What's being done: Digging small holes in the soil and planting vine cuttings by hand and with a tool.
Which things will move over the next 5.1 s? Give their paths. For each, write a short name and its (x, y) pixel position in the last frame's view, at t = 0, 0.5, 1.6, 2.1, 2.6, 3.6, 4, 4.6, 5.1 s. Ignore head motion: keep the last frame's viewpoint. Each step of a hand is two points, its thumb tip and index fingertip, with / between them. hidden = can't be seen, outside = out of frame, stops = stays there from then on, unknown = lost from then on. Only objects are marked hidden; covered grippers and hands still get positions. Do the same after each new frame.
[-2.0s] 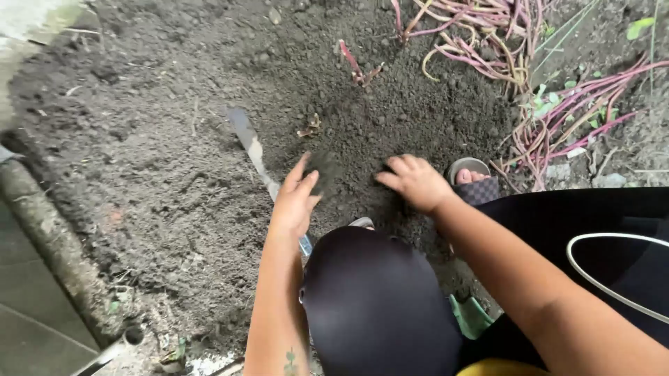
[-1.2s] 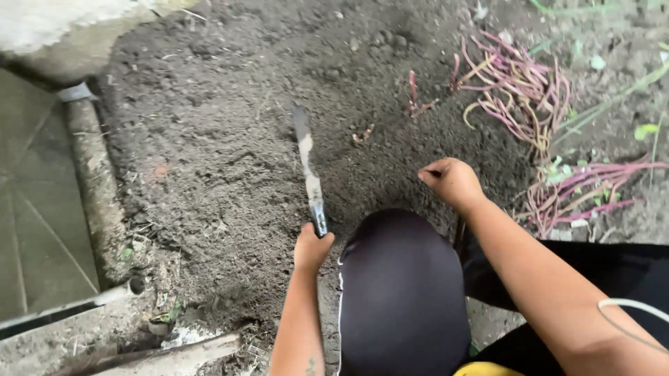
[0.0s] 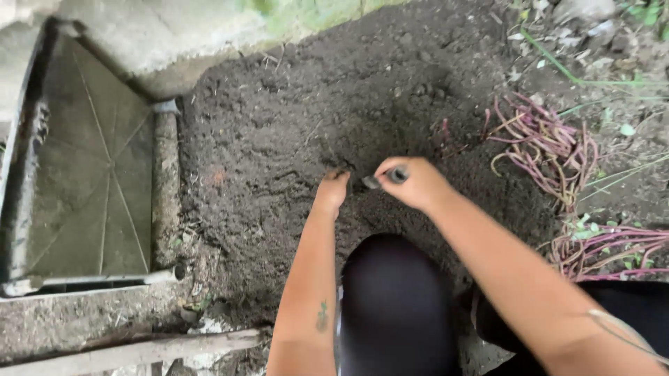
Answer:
machete with dark handle: (380, 180) (389, 163) (370, 187) (347, 170) (360, 163) (363, 153) (367, 139) (368, 144) (369, 139)
left hand: (349, 172)/(340, 172) (355, 163)/(347, 164) (334, 173)/(325, 162) (314, 175)/(305, 168) (332, 187)/(331, 183) (340, 197)/(345, 186) (352, 196)/(348, 188) (354, 196)/(349, 187) (338, 190)/(335, 176)
right hand: (378, 182)/(375, 173) (379, 174)/(376, 168) (365, 190)/(361, 184) (340, 179)/(349, 174) (351, 160)/(348, 160) (354, 159)/(352, 154) (376, 137)/(371, 133) (374, 137)/(371, 133) (380, 125)/(377, 122)

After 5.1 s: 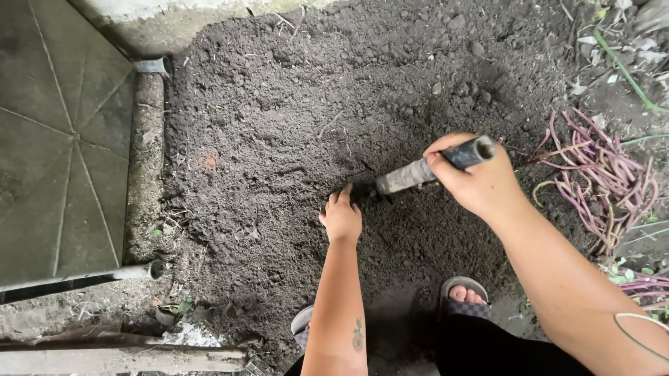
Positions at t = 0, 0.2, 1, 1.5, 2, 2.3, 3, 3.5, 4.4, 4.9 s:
machete with dark handle: (418, 173) (409, 175) (411, 166) (403, 179) (409, 161) (406, 161) (398, 183) (413, 161) (357, 198) (320, 195)
left hand: (352, 205)/(349, 186) (360, 213)/(360, 201) (338, 203)/(327, 182) (361, 215)/(363, 200) (361, 213)/(367, 204) (363, 209)/(366, 202) (357, 215)/(364, 196) (350, 204)/(352, 190) (345, 202)/(366, 207) (306, 234)/(302, 226)
right hand: (433, 155)/(429, 150) (420, 161)/(417, 153) (436, 149)/(433, 143) (412, 166)/(411, 158) (413, 157)/(411, 150) (416, 162)/(412, 154) (398, 177)/(396, 170) (421, 158)/(418, 153) (375, 242)/(351, 237) (433, 243)/(424, 246)

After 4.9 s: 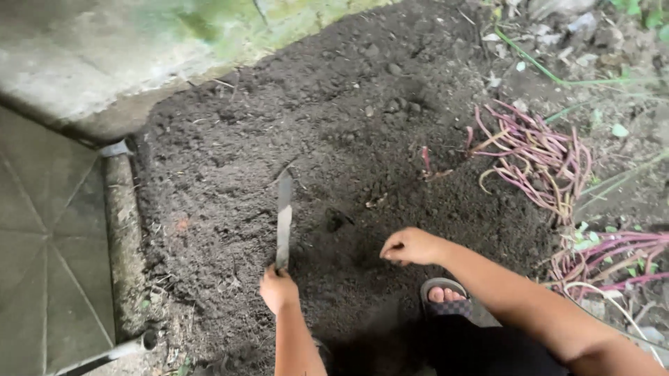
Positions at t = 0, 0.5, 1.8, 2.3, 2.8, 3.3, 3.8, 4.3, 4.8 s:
machete with dark handle: (283, 232) (298, 235) stops
small bunch of purple vine cuttings: hidden hidden (514, 201) (456, 195) (451, 203) (467, 213) (463, 211) (447, 210) (443, 209)
left hand: (279, 271)/(275, 265) (402, 252)/(398, 254) (474, 213)/(475, 205) (474, 200)/(468, 192) (460, 209)/(455, 204) (467, 217)/(459, 213) (457, 227)/(458, 220) (446, 226)/(445, 223) (443, 225)/(441, 226)
right hand: (386, 255)/(381, 259) (407, 233)/(412, 237) (515, 208)/(508, 206) (484, 214)/(481, 210) (495, 205)/(486, 200) (479, 214)/(479, 210) (471, 208)/(466, 210) (522, 195)/(526, 189) (517, 193)/(517, 190)

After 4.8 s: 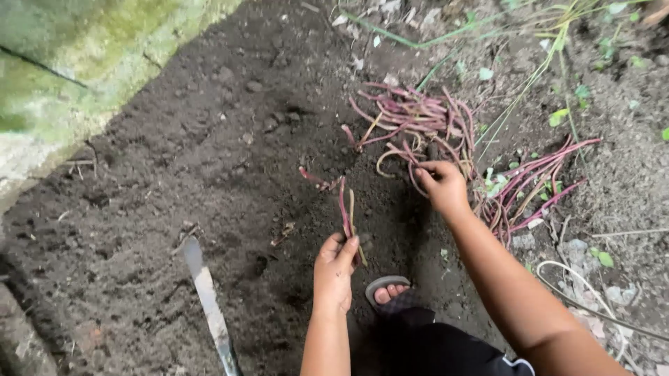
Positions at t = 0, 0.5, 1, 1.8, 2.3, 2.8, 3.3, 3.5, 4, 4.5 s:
small bunch of purple vine cuttings: (349, 221) (345, 222) (343, 223) (358, 224) (361, 217) (359, 219) (357, 216) (356, 218) (353, 224) (313, 265)
left hand: (355, 238)/(354, 240) (347, 228)/(347, 231) (347, 226)/(346, 224) (349, 232)/(353, 229) (354, 246)/(350, 233) (344, 254)/(335, 231) (342, 248)/(338, 234) (340, 249)/(336, 236) (336, 256)/(331, 245) (298, 295)/(298, 285)
right hand: (418, 171)/(418, 167) (357, 230)/(357, 228) (356, 240)/(361, 237) (352, 232)/(352, 226) (353, 224)/(353, 217) (354, 226)/(353, 219) (352, 227)/(348, 218) (351, 225)/(345, 212) (352, 230)/(346, 218) (303, 289)/(293, 280)

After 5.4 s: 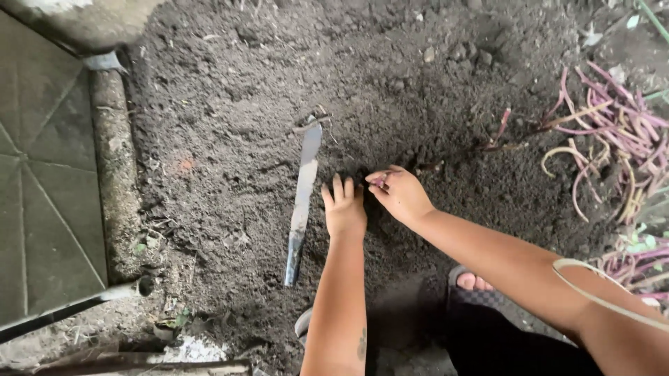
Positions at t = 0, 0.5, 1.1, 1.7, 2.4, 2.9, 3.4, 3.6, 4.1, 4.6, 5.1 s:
small bunch of purple vine cuttings: (378, 183) (369, 189) (367, 190) stops
left hand: (358, 198)/(358, 190) (347, 215)/(329, 199) (335, 192)/(333, 175) (372, 197)/(363, 183) (365, 196)/(362, 185) (383, 229)/(357, 204) (349, 202)/(349, 185) (350, 205)/(347, 174) (374, 232)/(371, 213) (360, 205)/(355, 191) (356, 201)/(353, 194)
right hand: (365, 185)/(378, 189) (360, 195)/(371, 194) (364, 192)/(370, 192) (375, 195)/(365, 178) (383, 187)/(369, 174) (392, 237)/(379, 217) (379, 224)/(378, 193) (381, 221)/(378, 186) (388, 235)/(380, 209) (376, 219)/(377, 193) (377, 219)/(380, 196)

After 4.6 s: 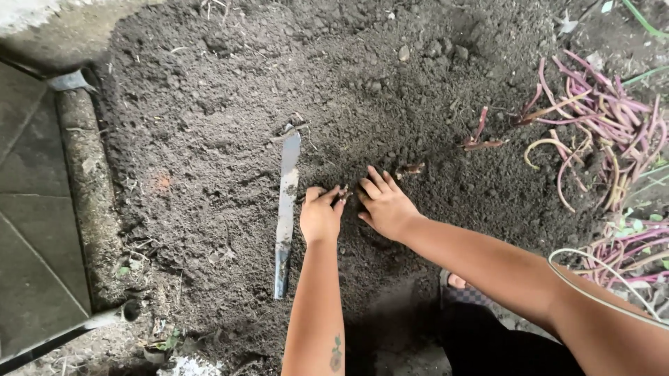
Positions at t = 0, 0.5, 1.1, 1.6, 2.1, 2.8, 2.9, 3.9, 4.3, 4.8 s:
left hand: (343, 203)/(338, 189) (339, 200)/(336, 193) (336, 213)/(338, 182) (341, 222)/(339, 195) (349, 221)/(345, 206) (344, 204)/(337, 187) (347, 210)/(337, 189) (330, 202)/(335, 174) (350, 221)/(341, 201) (356, 230)/(348, 207)
right hand: (360, 216)/(359, 190) (361, 216)/(362, 192) (356, 218)/(349, 180) (361, 228)/(354, 188) (370, 234)/(360, 213) (359, 224)/(353, 183) (363, 225)/(354, 186) (364, 212)/(349, 171) (371, 232)/(359, 202) (372, 238)/(358, 210)

